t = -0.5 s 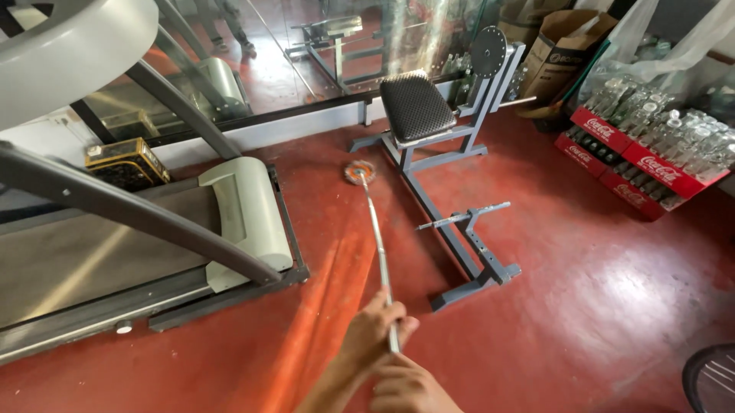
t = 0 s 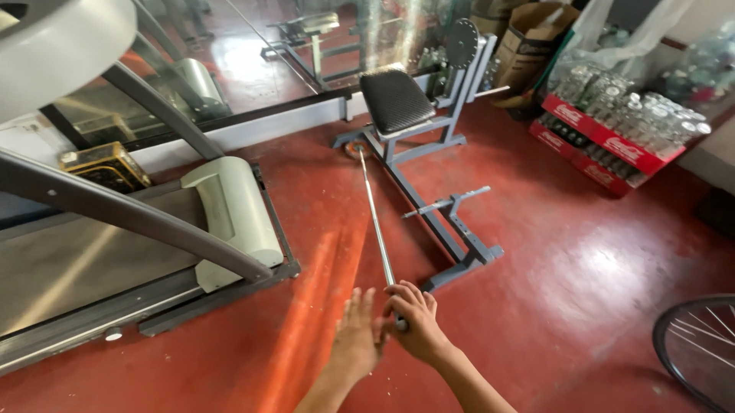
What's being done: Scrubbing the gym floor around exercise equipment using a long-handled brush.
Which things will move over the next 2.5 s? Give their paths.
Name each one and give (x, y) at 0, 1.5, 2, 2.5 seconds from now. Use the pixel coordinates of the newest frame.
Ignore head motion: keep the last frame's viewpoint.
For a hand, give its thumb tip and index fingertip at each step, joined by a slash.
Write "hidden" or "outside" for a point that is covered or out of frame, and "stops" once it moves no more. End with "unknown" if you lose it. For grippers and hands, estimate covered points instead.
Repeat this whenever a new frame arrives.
long-handled mop with round orange head: (378, 229) (391, 296) (326, 374) (333, 376)
left hand: (383, 333)/(368, 293) (380, 406)/(390, 356) (317, 388)/(339, 369) outside
right hand: (375, 330)/(389, 320) outside/(389, 412) outside outside

